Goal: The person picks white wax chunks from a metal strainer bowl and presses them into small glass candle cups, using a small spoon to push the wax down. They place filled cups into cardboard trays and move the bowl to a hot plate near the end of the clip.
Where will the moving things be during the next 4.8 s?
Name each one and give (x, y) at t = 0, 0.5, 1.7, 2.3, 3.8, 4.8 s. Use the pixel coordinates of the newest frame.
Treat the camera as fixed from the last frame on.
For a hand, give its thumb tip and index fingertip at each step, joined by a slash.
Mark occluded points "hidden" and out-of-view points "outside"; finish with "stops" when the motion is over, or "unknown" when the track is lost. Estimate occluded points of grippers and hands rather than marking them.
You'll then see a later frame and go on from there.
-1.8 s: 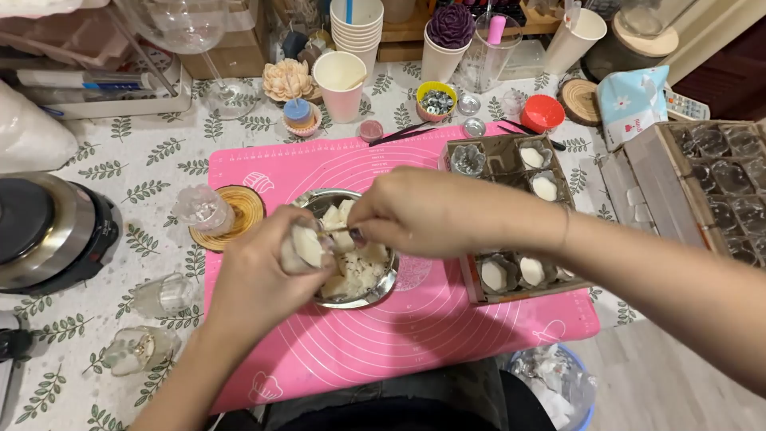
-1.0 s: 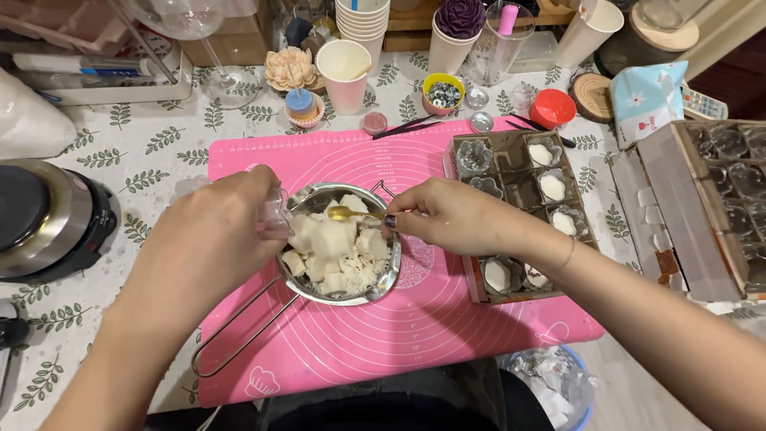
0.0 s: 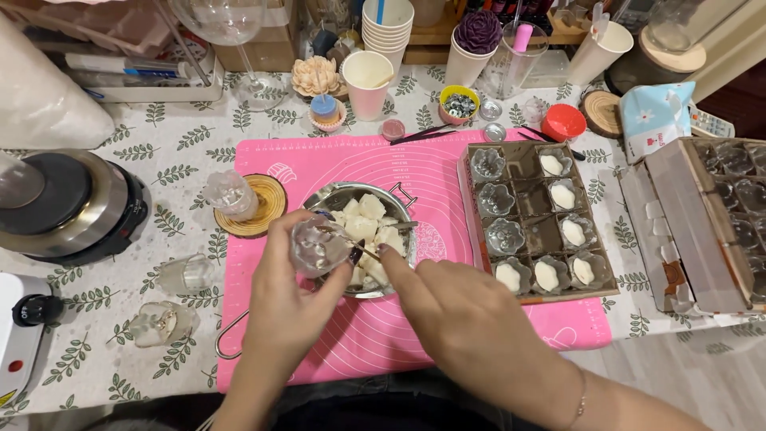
small gold spoon: (365, 251) (369, 249) (396, 241) (527, 257) (511, 307) (488, 308)
flower-shaped glass candle cup: (317, 247) (326, 246) (288, 221) (357, 206) (531, 160) (531, 160)
left hand: (344, 263)/(314, 220) (347, 263)/(321, 216) (298, 227)/(283, 188) (367, 242)/(355, 176) (367, 249)/(371, 204) (356, 233)/(332, 176)
right hand: (419, 305)/(389, 250) (405, 283)/(387, 251) (430, 270)/(416, 238) (540, 287)/(533, 268) (529, 340)/(520, 322) (510, 341)/(503, 323)

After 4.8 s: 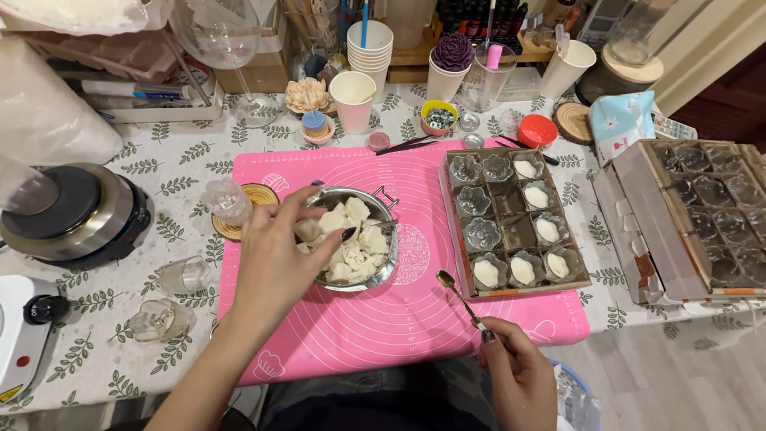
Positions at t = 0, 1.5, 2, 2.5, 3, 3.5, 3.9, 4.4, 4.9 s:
small gold spoon: (468, 310) (464, 312) (456, 313) (507, 293) (578, 313) (571, 290) (582, 291) (599, 237) (593, 242)
left hand: (337, 239)/(312, 187) (324, 210)/(309, 159) (315, 211)/(313, 167) (328, 222)/(306, 184) (519, 246)/(524, 197) (533, 179)/(514, 123) (533, 176)/(508, 123) (532, 175)/(502, 120) (520, 162)/(505, 116)
right hand: (489, 341)/(483, 325) (483, 342)/(476, 325) (475, 340)/(466, 324) (518, 327)/(509, 308) (589, 346)/(573, 331) (581, 321)/(569, 301) (592, 327)/(578, 309) (607, 267)/(599, 250) (600, 268)/(591, 253)

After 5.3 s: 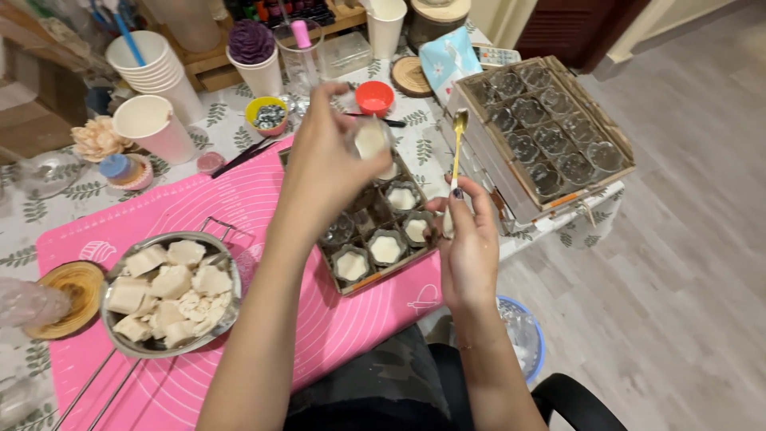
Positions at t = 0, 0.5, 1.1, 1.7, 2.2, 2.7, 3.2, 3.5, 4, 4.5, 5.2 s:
small gold spoon: (455, 171) (258, 205) (120, 320) (105, 305) (111, 291) (124, 261) (145, 251) (140, 253) (123, 263) (172, 263) (144, 286)
flower-shaped glass candle cup: (369, 139) (211, 278) (47, 334) (82, 325) (92, 307) (105, 288) (123, 278) (117, 277) (103, 285) (78, 276) (97, 284)
left hand: (388, 155)/(341, 86) (259, 278)/(217, 233) (99, 313)/(44, 295) (127, 314)/(61, 291) (136, 305)/(78, 282) (152, 289)/(107, 264) (166, 279)/(130, 255) (159, 281)/(129, 259) (138, 299)/(109, 261) (121, 277)/(69, 247) (147, 289)/(96, 263)
right hand: (455, 199)/(455, 182) (286, 233)/(273, 224) (169, 349)/(151, 325) (141, 323)/(156, 314) (132, 304)/(149, 286) (144, 262)/(173, 260) (169, 246)/(188, 251) (156, 248)/(177, 261) (140, 261)/(172, 267) (204, 284)/(205, 268) (207, 306)/(166, 269)

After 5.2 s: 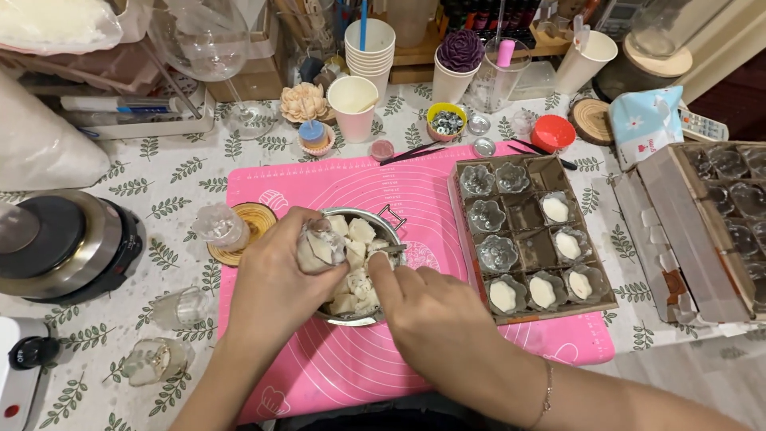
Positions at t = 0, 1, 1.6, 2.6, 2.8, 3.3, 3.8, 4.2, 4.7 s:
small gold spoon: (359, 265) (341, 226) (370, 235) (359, 247) (357, 240) (366, 246) (373, 252) (355, 251) (372, 248)
flower-shaped glass candle cup: (320, 248) (311, 229) (305, 245) (330, 249) (327, 256) (320, 243) (320, 243) (325, 250) (310, 245)
left hand: (346, 264)/(319, 227) (332, 251)/(316, 219) (327, 264)/(310, 222) (344, 262)/(336, 226) (333, 268)/(338, 232) (313, 253)/(332, 222) (308, 250)/(324, 221) (316, 262)/(334, 225) (308, 256)/(315, 227)
right hand: (405, 304)/(384, 257) (367, 227)/(368, 241) (407, 256)/(393, 237) (403, 268)/(394, 241) (404, 250)/(380, 220) (422, 259)/(383, 229) (427, 263)/(395, 237) (398, 263)/(378, 243) (423, 261)/(396, 235)

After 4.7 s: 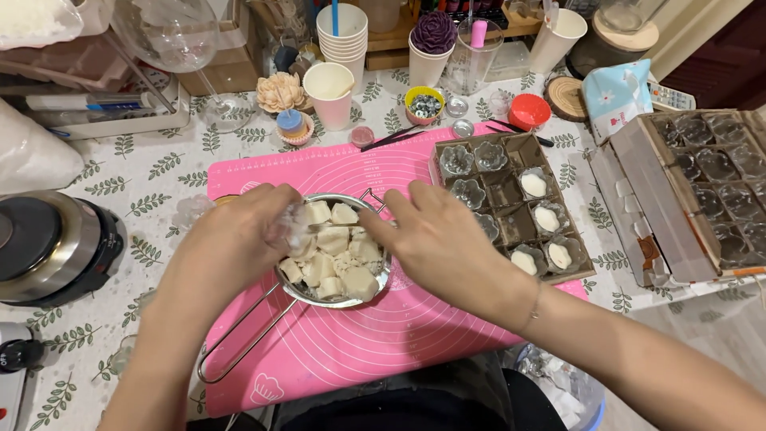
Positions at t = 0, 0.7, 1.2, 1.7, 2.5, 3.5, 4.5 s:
small gold spoon: (347, 225) (369, 233) (397, 251) (410, 242) (570, 295) (573, 304) (599, 282)
flower-shaped glass candle cup: (286, 227) (305, 243) (269, 252) (257, 252) (518, 142) (527, 146) (527, 146)
left hand: (286, 239)/(290, 209) (322, 269)/(294, 217) (243, 257)/(300, 242) (247, 256)/(279, 243) (533, 157)/(517, 116) (555, 181)/(522, 141) (551, 203)/(514, 136)
right hand: (398, 235)/(370, 210) (403, 258)/(401, 244) (426, 273)/(417, 252) (434, 272)/(425, 243) (571, 323)/(567, 308) (579, 329)/(573, 315) (600, 312)/(592, 291)

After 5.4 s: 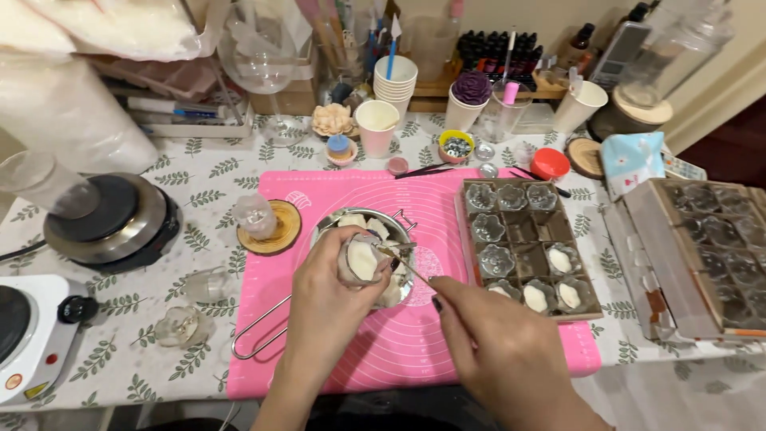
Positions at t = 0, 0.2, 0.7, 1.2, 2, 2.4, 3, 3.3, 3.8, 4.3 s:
small gold spoon: (419, 275) (394, 269) (387, 252) (378, 249) (390, 218) (386, 239) (382, 241) (375, 251) (371, 265) (362, 270)
flower-shaped glass candle cup: (363, 260) (358, 260) (353, 257) (352, 259) (328, 216) (320, 236) (313, 246) (318, 253) (332, 255) (334, 261)
left hand: (388, 268)/(364, 236) (377, 263)/(351, 233) (354, 270)/(344, 228) (367, 280)/(347, 234) (333, 225)/(330, 197) (335, 247)/(321, 217) (343, 257)/(316, 229) (351, 254)/(317, 230) (353, 254)/(324, 234) (353, 265)/(332, 237)
right hand: (442, 306)/(439, 280) (421, 314)/(417, 281) (430, 295)/(424, 276) (399, 259)/(407, 263) (406, 223)/(403, 230) (403, 256)/(408, 253) (405, 253)/(403, 241) (396, 279)/(394, 258) (406, 310)/(395, 270) (387, 299)/(393, 297)

